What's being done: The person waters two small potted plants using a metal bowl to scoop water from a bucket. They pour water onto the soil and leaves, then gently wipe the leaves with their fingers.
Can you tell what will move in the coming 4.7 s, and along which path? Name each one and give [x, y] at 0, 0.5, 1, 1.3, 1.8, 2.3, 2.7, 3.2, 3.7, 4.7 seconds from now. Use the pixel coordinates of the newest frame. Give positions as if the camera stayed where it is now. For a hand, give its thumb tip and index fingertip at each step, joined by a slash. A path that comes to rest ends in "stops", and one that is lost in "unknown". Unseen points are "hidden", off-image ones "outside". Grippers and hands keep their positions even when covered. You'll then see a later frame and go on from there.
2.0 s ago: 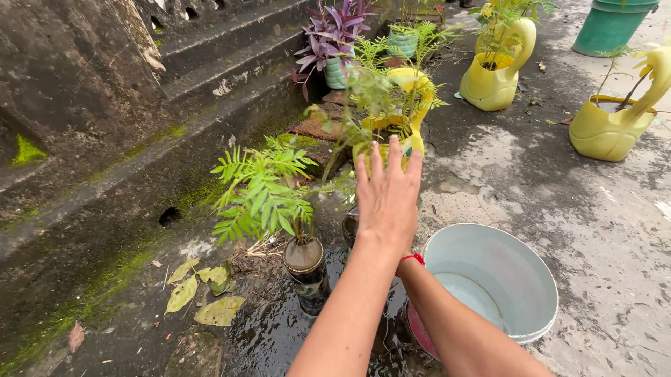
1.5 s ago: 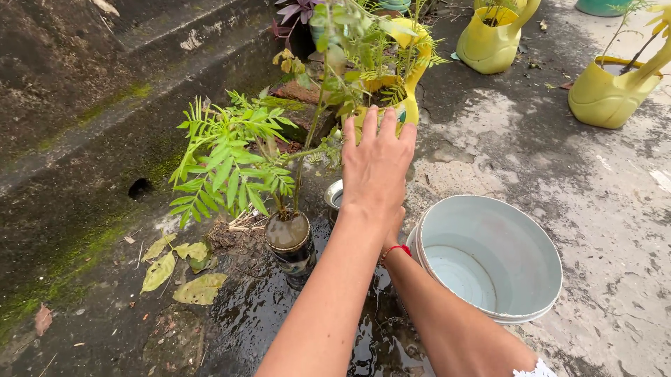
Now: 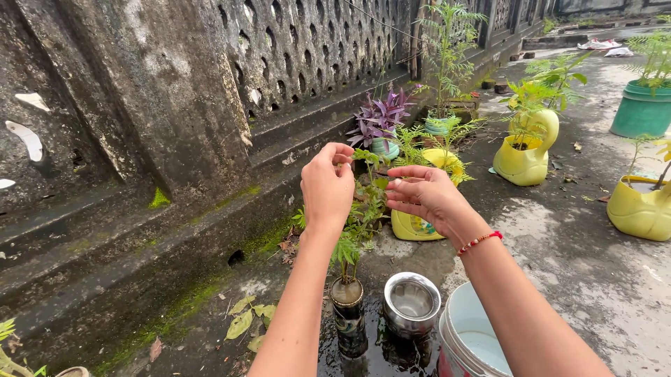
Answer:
left hand: [345, 166]/[350, 155] [371, 197]/[362, 200] [381, 194]/[382, 198] [387, 197]/[382, 197] [385, 194]/[381, 198] [384, 199]/[384, 199] [382, 192]/[383, 193] [380, 194]/[381, 192] [370, 183]/[373, 189] [391, 188]/[395, 196]
right hand: [397, 182]/[391, 175] [391, 197]/[391, 174] [401, 199]/[402, 169] [406, 195]/[408, 164] [397, 193]/[399, 197] [398, 188]/[397, 193] [405, 191]/[398, 186] [389, 194]/[392, 203] [411, 186]/[409, 182] [458, 187]/[449, 180]

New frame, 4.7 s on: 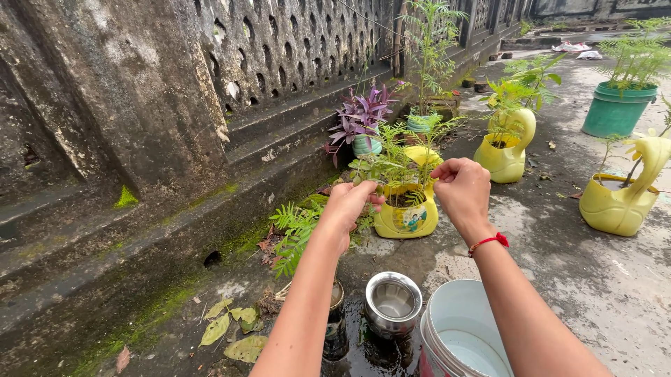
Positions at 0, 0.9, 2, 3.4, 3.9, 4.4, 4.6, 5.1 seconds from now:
left hand: [372, 184]/[376, 193] [365, 195]/[363, 198] [347, 169]/[366, 179] [325, 198]/[329, 191] [326, 197]/[332, 191] [340, 197]/[334, 188] [334, 203]/[329, 189] [287, 168]/[284, 164]
right hand: [441, 183]/[432, 175] [370, 186]/[370, 176] [387, 162]/[376, 165] [368, 178]/[351, 184] [365, 209]/[342, 195] [347, 206]/[339, 197] [345, 206]/[339, 199] [333, 207]/[333, 186]

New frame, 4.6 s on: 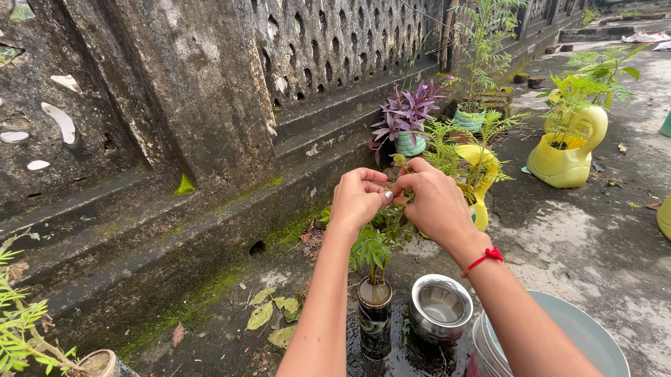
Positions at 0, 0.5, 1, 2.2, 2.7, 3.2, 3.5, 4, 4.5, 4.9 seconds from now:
left hand: [388, 198]/[382, 184] [344, 161]/[340, 157] [311, 165]/[299, 155] [353, 208]/[360, 202] [363, 212]/[358, 208] [357, 212]/[351, 218] [353, 209]/[351, 215] [333, 227]/[346, 232] [365, 291]/[365, 265] [365, 280]/[371, 271]
right hand: [401, 202]/[396, 195] [390, 203]/[391, 181] [369, 186]/[364, 167] [367, 222]/[370, 216] [368, 219]/[370, 213] [368, 219]/[367, 216] [368, 216]/[367, 215] [352, 218]/[348, 214] [377, 302]/[376, 275] [361, 289]/[382, 263]

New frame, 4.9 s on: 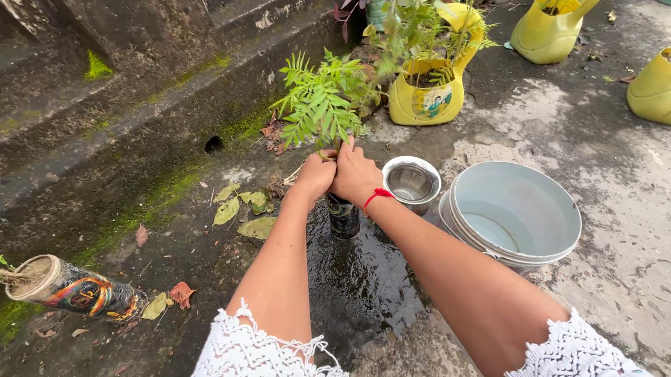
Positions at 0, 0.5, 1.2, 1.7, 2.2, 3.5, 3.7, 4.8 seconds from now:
left hand: [332, 165]/[339, 157] [322, 179]/[325, 164] [328, 180]/[329, 168] [319, 170]/[314, 156] [327, 115]/[328, 131] [344, 140]/[342, 130] [337, 126]/[333, 121] [329, 131]/[328, 117]
right hand: [327, 174]/[350, 146] [342, 198]/[344, 142] [343, 189]/[345, 158] [355, 192]/[344, 139] [375, 163]/[376, 167] [338, 118]/[352, 115] [344, 115]/[351, 112] [334, 128]/[332, 133]

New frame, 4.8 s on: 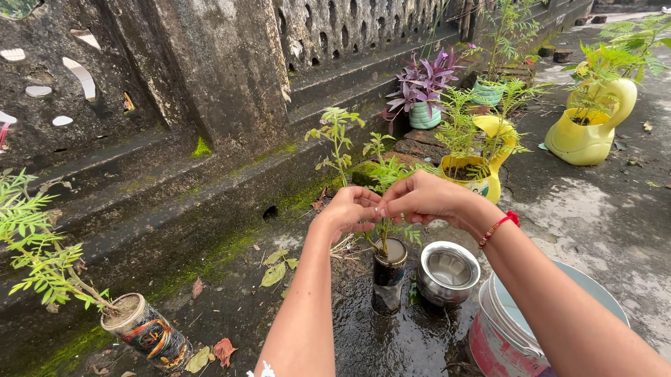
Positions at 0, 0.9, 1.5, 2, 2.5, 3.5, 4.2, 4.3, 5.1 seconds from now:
left hand: [379, 215]/[379, 203] [359, 178]/[353, 168] [354, 173]/[352, 164] [327, 151]/[340, 148] [357, 132]/[366, 134] [339, 111]/[366, 110] [345, 142]/[348, 118] [344, 141]/[347, 117] [352, 149]/[348, 152]
right hand: [387, 215]/[385, 218] [377, 181]/[369, 174] [395, 136]/[381, 130] [408, 121]/[396, 114] [363, 145]/[363, 128] [380, 125]/[370, 120] [361, 155]/[366, 144] [359, 155]/[365, 146] [364, 150]/[367, 147]

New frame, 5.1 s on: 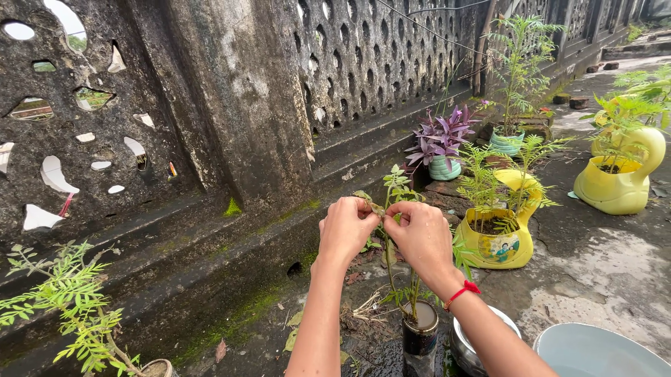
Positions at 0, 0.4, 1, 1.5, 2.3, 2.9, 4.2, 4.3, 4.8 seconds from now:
left hand: [377, 217]/[373, 219] [376, 216]/[368, 219] [350, 205]/[332, 210] [369, 227]/[373, 221] [372, 226]/[374, 215] [365, 227]/[368, 225] [366, 260]/[353, 232] [373, 270]/[366, 246] [426, 338]/[398, 293]
right hand: [389, 218]/[391, 215] [387, 218]/[389, 213] [389, 216]/[392, 217] [394, 216]/[397, 219] [396, 218]/[399, 217] [397, 216]/[403, 216] [409, 224]/[406, 219] [420, 227]/[412, 221] [450, 309]/[435, 281]

